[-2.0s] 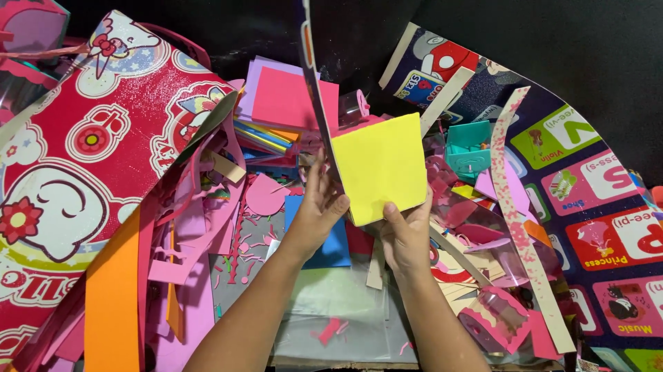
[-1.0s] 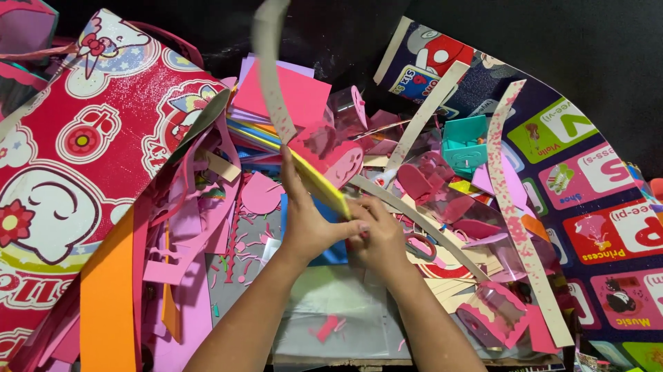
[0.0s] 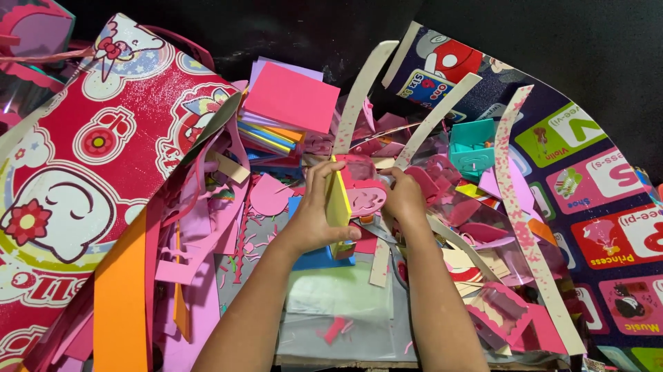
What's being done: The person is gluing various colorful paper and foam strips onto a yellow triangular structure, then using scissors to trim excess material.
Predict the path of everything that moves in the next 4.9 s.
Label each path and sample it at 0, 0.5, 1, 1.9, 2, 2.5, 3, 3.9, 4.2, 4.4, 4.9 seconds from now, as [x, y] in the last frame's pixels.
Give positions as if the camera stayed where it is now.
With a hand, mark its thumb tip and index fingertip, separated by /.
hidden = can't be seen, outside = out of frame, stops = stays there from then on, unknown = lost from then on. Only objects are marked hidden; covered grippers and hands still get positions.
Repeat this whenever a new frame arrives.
yellow and pink foam craft box: [350, 196] [357, 200] [355, 214] [355, 219] [355, 219] [354, 221] [347, 217] [351, 184] [351, 176] [338, 169] [367, 176]
long navy patterned foam strip: [358, 91] [389, 121] [378, 213] [376, 219] [378, 219] [379, 219] [368, 205] [347, 181] [339, 183] [315, 181] [351, 195]
left hand: [365, 241]/[343, 164] [369, 250]/[333, 158] [368, 260]/[361, 172] [373, 260]/[363, 172] [368, 249]/[363, 178] [365, 214]/[365, 180] [357, 204]/[355, 170] [358, 217]/[332, 155] [354, 209]/[325, 152] [312, 189]/[295, 145] [347, 200]/[322, 161]
right hand: [379, 182]/[378, 175] [395, 174]/[394, 168] [388, 210]/[384, 197] [376, 228]/[378, 212] [376, 230]/[378, 214] [380, 230]/[381, 214] [367, 242]/[368, 217] [348, 205]/[357, 173] [362, 202]/[365, 177] [347, 217]/[361, 200] [395, 207]/[393, 188]

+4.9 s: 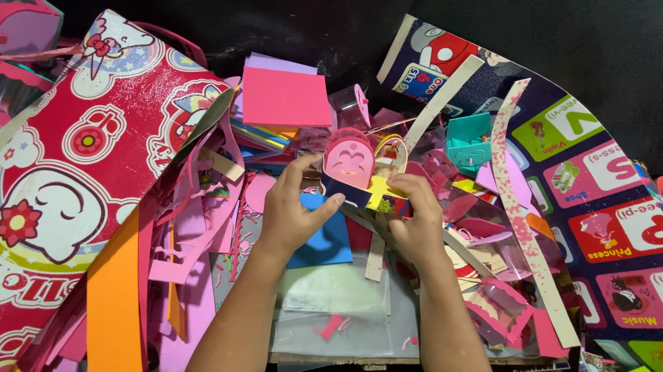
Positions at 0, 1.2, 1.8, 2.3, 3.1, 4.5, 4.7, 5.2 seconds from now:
yellow and pink foam craft box: [363, 174] [345, 189] [340, 180] [339, 178] [343, 183] [348, 185] [348, 185] [351, 137]
long navy patterned foam strip: [347, 193] [351, 206] [345, 192] [342, 189] [346, 193] [377, 128] [377, 128] [415, 87]
gray-handled scissors: [385, 236] [398, 244] [427, 249] [401, 235] [374, 252] [395, 278] [382, 277] [382, 277]
left hand: [343, 198]/[317, 159] [343, 208]/[338, 205] [343, 197]/[336, 196] [338, 193]/[332, 190] [341, 195]/[340, 187] [324, 180]/[330, 181] [325, 181]/[331, 178] [330, 179]/[291, 139]
right hand: [392, 204]/[390, 185] [411, 268]/[415, 252] [430, 262]/[430, 256] [409, 267]/[383, 269] [364, 273]/[366, 271] [416, 297]/[407, 267] [402, 245]/[408, 218] [363, 176]/[375, 177]

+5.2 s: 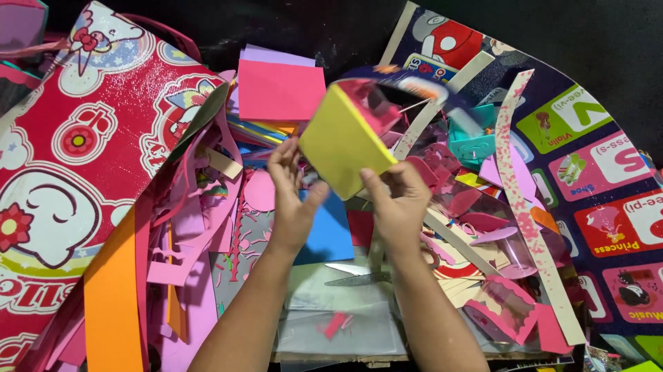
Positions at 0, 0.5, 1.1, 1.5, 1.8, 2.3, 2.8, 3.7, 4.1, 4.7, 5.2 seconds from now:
yellow and pink foam craft box: [350, 136] [327, 168] [342, 206] [334, 184] [339, 190] [341, 191] [349, 193] [366, 219] stops
long navy patterned foam strip: [414, 85] [358, 163] [380, 135] [356, 126] [381, 138] [383, 135] [400, 135] [418, 175] stops
small white glue bottle: hidden hidden [383, 164] [386, 162] [381, 162] [425, 158] [422, 188] [439, 189] [440, 190] [445, 194] [446, 197]
long beige foam strip: [430, 112] [430, 112] [430, 112] [430, 112] [434, 109] [471, 93] [440, 98] stops
left hand: [329, 181]/[289, 140] [353, 223]/[305, 165] [359, 248]/[330, 189] [357, 230]/[314, 154] [359, 237]/[326, 151] [355, 241]/[320, 148] [360, 247]/[330, 156] [374, 272]/[367, 177] stops
right hand: [363, 176]/[375, 176] [347, 217]/[336, 196] [362, 222]/[358, 214] [382, 170]/[401, 156] [362, 168]/[385, 166] [436, 148]/[434, 132] [422, 186]/[425, 177] [443, 189]/[443, 185] [444, 189]/[442, 189] stops

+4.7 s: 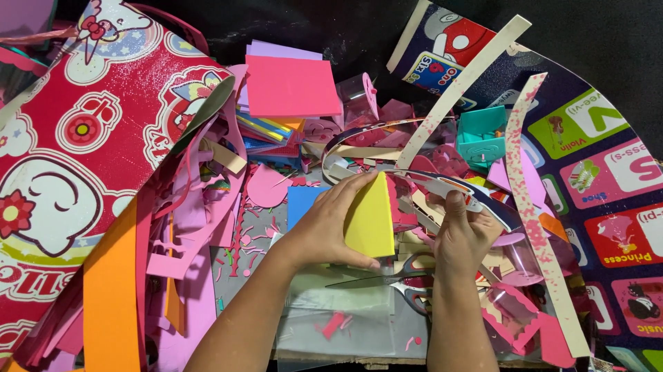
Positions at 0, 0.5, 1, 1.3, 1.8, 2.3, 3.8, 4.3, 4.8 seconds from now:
small white glue bottle: [453, 193] [453, 196] [456, 198] [454, 200] [459, 203] [462, 206] [470, 217] [468, 223] [471, 227]
right hand: [451, 195]/[446, 194] [450, 192]/[449, 191] [447, 195]/[452, 191] [441, 194]/[449, 192] [448, 198]/[457, 197] [450, 201]/[460, 199] [467, 215]/[474, 211] [462, 218]/[469, 216] [466, 224]/[474, 222]

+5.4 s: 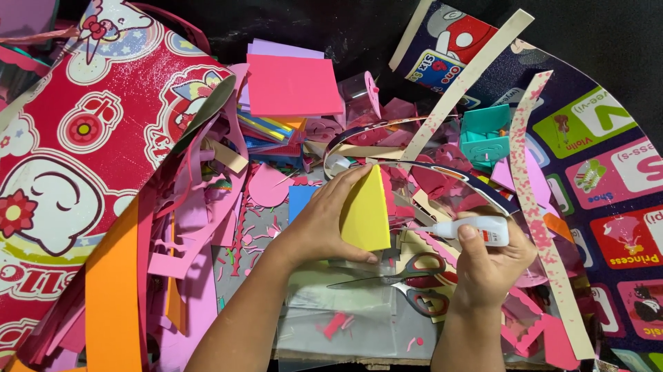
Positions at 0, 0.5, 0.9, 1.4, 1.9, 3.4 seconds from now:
yellow and pink foam craft box: [368, 210] [366, 209] [366, 208] [335, 171] [377, 227] [373, 232]
long navy patterned foam strip: [427, 164] [427, 163] [427, 163] [401, 100] [458, 204] [414, 241]
small white glue bottle: [473, 230] [477, 236] [487, 235] [399, 179] [368, 175] [368, 175]
left hand: [377, 263]/[369, 166] [377, 262]/[368, 166] [375, 262]/[365, 165] [357, 224]/[310, 123] [372, 282]/[388, 185] [363, 278]/[388, 208]
right hand: [466, 225]/[466, 220] [468, 231]/[468, 222] [480, 232]/[479, 230] [392, 184]/[406, 177] [451, 179]/[434, 176] [397, 198]/[402, 199]

